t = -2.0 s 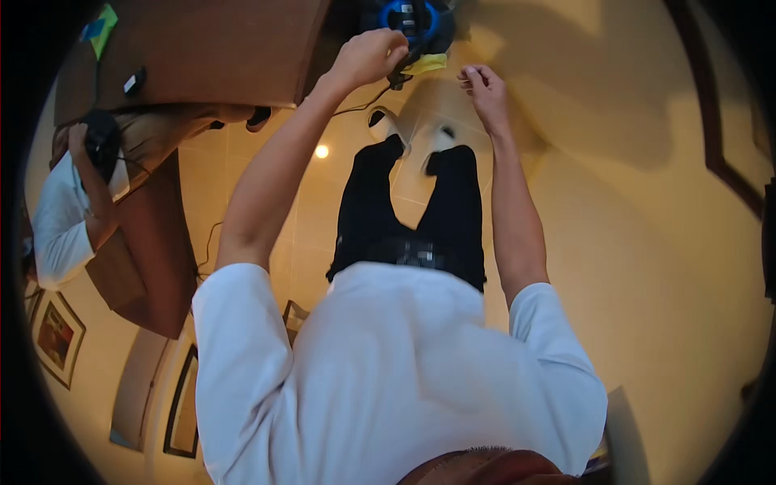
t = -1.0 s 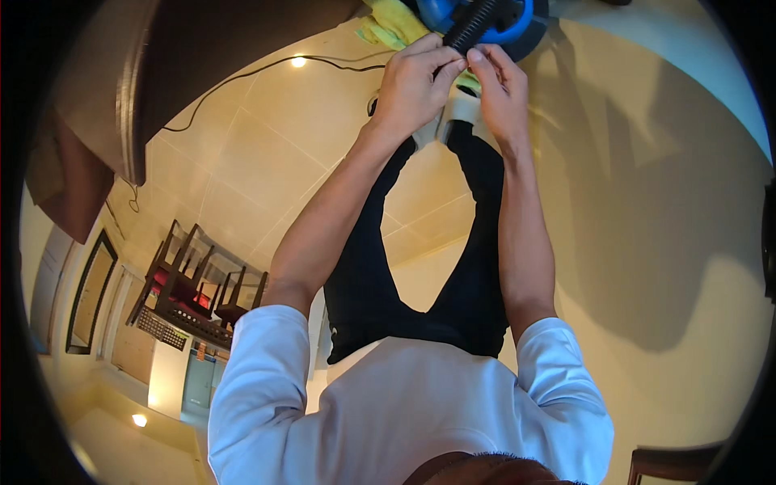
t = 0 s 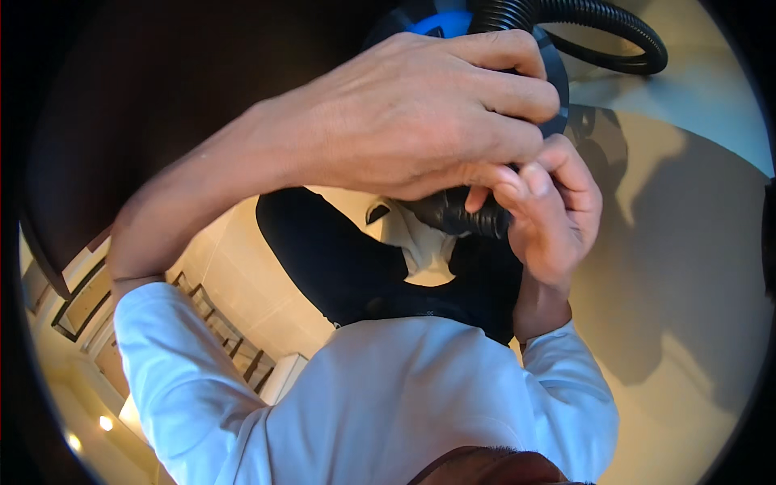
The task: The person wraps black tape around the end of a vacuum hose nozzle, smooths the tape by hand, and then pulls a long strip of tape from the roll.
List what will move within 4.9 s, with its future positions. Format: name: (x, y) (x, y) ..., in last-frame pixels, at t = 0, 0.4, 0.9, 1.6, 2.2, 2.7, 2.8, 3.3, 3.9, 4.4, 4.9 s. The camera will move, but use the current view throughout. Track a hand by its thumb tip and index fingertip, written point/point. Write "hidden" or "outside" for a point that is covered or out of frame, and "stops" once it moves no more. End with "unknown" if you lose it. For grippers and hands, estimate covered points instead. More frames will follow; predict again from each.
black vacuum nozzle with curved handle: (439, 211) (497, 285) (498, 322) (492, 315) (470, 258) (437, 257) (437, 260) (421, 248) (427, 224) (398, 215) (401, 208)
black ribbed vacuum hose: (509, 15) (579, 111) (567, 140) (573, 140) (531, 79) (518, 101) stops
strip of black tape: hidden hidden hidden hidden hidden hidden hidden (421, 245) (431, 222) (398, 196) (388, 165)
left hand: (498, 185)/(492, 143) (559, 261)/(533, 261) (512, 306)/(472, 297) (475, 308)/(439, 293) (452, 218)/(417, 191) (469, 161)/(485, 144) (455, 191)/(468, 167) (443, 262)/(446, 223) (454, 248)/(416, 183) (384, 255)/(349, 170) (294, 222)/(291, 202)
right hand: (533, 164)/(510, 177) (566, 239)/(550, 269) (524, 293)/(520, 301) (512, 311)/(516, 315) (522, 256)/(521, 275) (511, 258)/(498, 273) (508, 265)/(491, 272) (547, 271)/(523, 230) (453, 282)/(561, 195) (372, 251)/(387, 192) (407, 221)/(379, 196)

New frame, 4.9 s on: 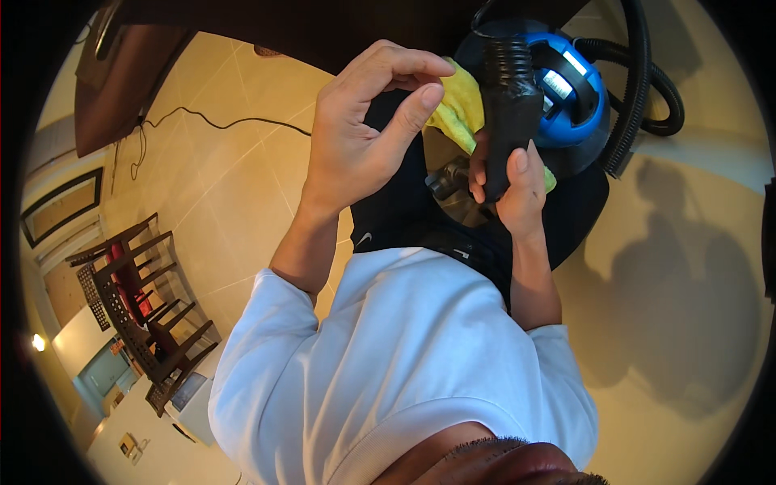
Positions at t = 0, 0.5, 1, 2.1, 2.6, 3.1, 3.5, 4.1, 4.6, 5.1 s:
black vacuum nozzle with curved handle: (507, 139) (430, 143) (429, 140) (607, 190) (626, 192) (623, 189) (605, 169) (587, 153) (523, 149) (483, 164)
strip of black tape: (512, 97) (418, 111) (416, 103) (657, 159) (669, 169) (662, 134) (642, 105) (607, 101) (548, 108) (503, 129)
left hand: (439, 89)/(446, 69) (377, 83)/(376, 68) (383, 109)/(375, 87) (498, 140)/(497, 133) (558, 163)/(560, 153) (592, 138)/(602, 112) (613, 131)/(619, 104) (599, 86)/(624, 64) (521, 94)/(546, 70) (454, 100)/(466, 87)
right hand: (519, 147)/(479, 128) (412, 163)/(422, 145) (410, 155)/(418, 140) (648, 209)/(620, 151) (656, 215)/(630, 174) (651, 209)/(607, 141) (631, 178)/(590, 122) (579, 173)/(560, 114) (477, 159)/(496, 134) (436, 172)/(463, 152)

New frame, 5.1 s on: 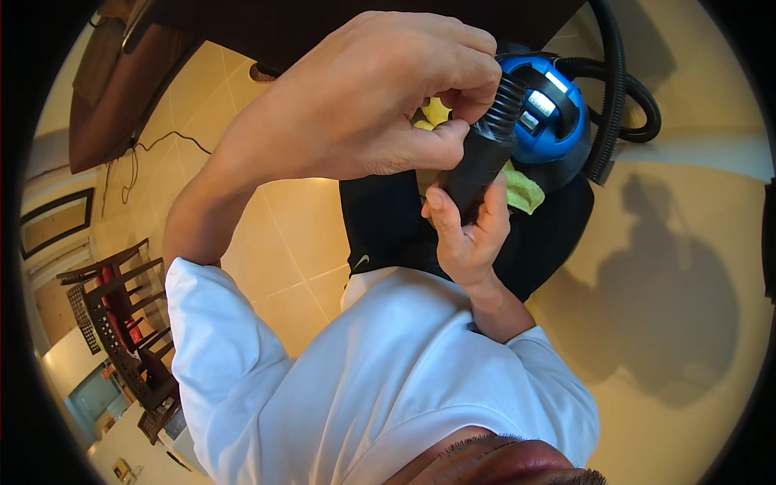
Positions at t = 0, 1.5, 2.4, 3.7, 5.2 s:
black vacuum nozzle with curved handle: (470, 176) (418, 189) (414, 184) (388, 210) (352, 152)
strip of black tape: (487, 143) (429, 161) (406, 155) (418, 103) (334, 120)
left hand: (445, 117)/(455, 105) (383, 158)/(396, 143) (364, 147)/(358, 152) (473, 16)/(438, 88) (353, 131)/(338, 100)
right hand: (427, 188)/(451, 169) (389, 202)/(410, 177) (381, 205)/(404, 171) (385, 245)/(389, 214) (335, 167)/(357, 124)

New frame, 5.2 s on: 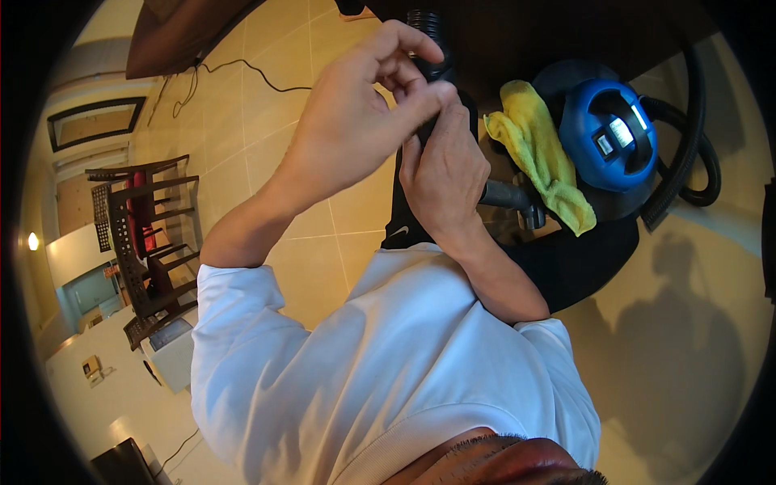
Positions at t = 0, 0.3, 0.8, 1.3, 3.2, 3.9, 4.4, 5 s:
black vacuum nozzle with curved handle: (434, 115) (426, 120) (597, 129) (607, 145) (485, 157) (577, 215) (592, 216) (572, 209)
strip of black tape: (424, 79) (406, 86) (215, 146) (313, 23) (366, 17) stops
left hand: (444, 93)/(436, 60) (394, 99)/(412, 70) (202, 128)/(195, 97) (306, 30)/(303, 6) (490, 101)/(501, 63) (565, 125)/(580, 89) (588, 151)/(598, 124) (576, 168)/(607, 159)
right hand: (408, 127)/(443, 91) (404, 135)/(442, 103) (581, 115)/(580, 112) (589, 140)/(587, 124) (449, 181)/(453, 154) (588, 239)/(537, 182) (628, 235)/(561, 187) (585, 221)/(544, 176)

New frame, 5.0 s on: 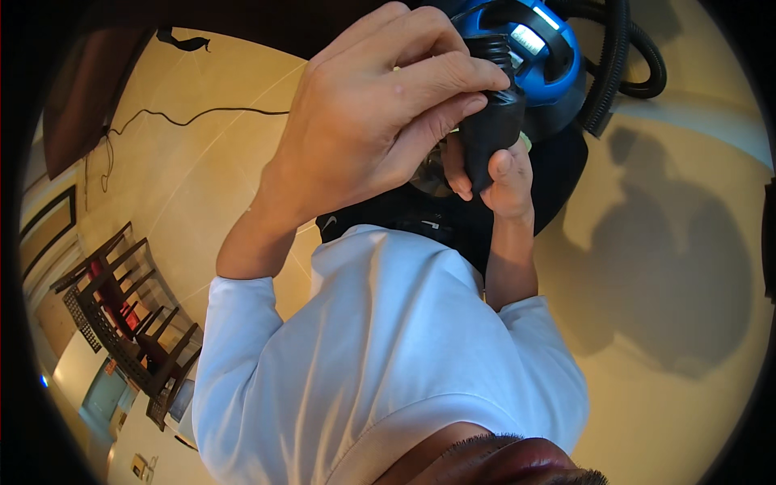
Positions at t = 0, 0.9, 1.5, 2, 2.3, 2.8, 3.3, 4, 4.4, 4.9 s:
black vacuum nozzle with curved handle: (487, 145) (373, 153) (382, 141) (349, 126) (346, 171) (351, 151) (406, 90) (444, 113) (481, 93) (500, 88)
left hand: (468, 99)/(504, 75) (329, 135)/(348, 116) (327, 85)/(327, 54) (382, 118)/(300, 41) (338, 143)/(282, 75) (322, 121)/(263, 74) (341, 86)/(306, 29) (410, 72)/(383, 19) (406, 63)/(393, 25) (423, 83)/(404, 36)
right hand: (506, 156)/(445, 118) (353, 175)/(374, 137) (358, 161)/(377, 125) (334, 166)/(364, 91) (356, 193)/(359, 132) (357, 169)/(381, 151) (620, 256)/(632, 159) (460, 130)/(444, 128) (483, 118)/(480, 97) (512, 134)/(521, 96)

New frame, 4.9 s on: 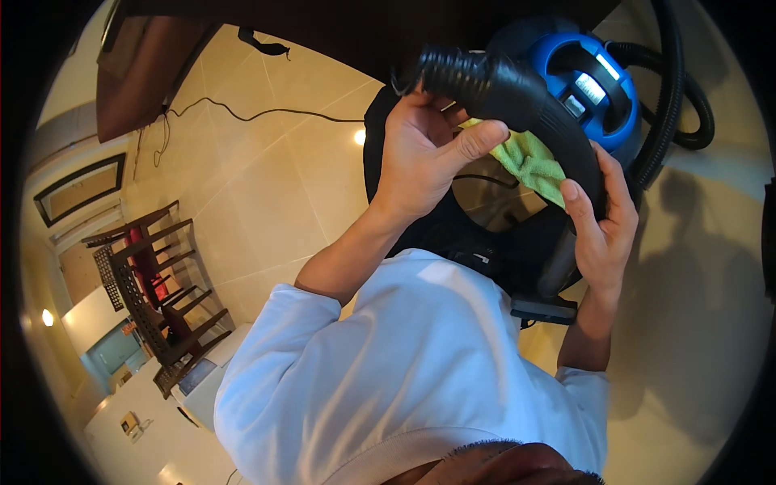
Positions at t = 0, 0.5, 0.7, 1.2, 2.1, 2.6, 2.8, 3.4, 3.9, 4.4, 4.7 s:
black vacuum nozzle with curved handle: (560, 136) (544, 127) (519, 145) (493, 166) (484, 172) (495, 193) (499, 198) (522, 218) (512, 216) (535, 237) (497, 105)
left hand: (492, 124)/(477, 76) (520, 134)/(472, 75) (488, 107)/(444, 62) (468, 105)/(428, 68) (460, 94)/(456, 59) (430, 144)/(441, 127) (414, 165)/(427, 150) (445, 183)/(450, 165) (476, 160)/(468, 150) (442, 160)/(459, 149) (412, 221)/(403, 189)
right hand: (567, 180)/(578, 144) (528, 130)/(534, 98) (506, 109)/(494, 118) (493, 119)/(461, 142) (507, 136)/(448, 165) (475, 184)/(467, 169) (480, 192)/(475, 169) (489, 213)/(486, 175) (479, 210)/(479, 183) (461, 167)/(471, 129) (471, 114)/(499, 88)

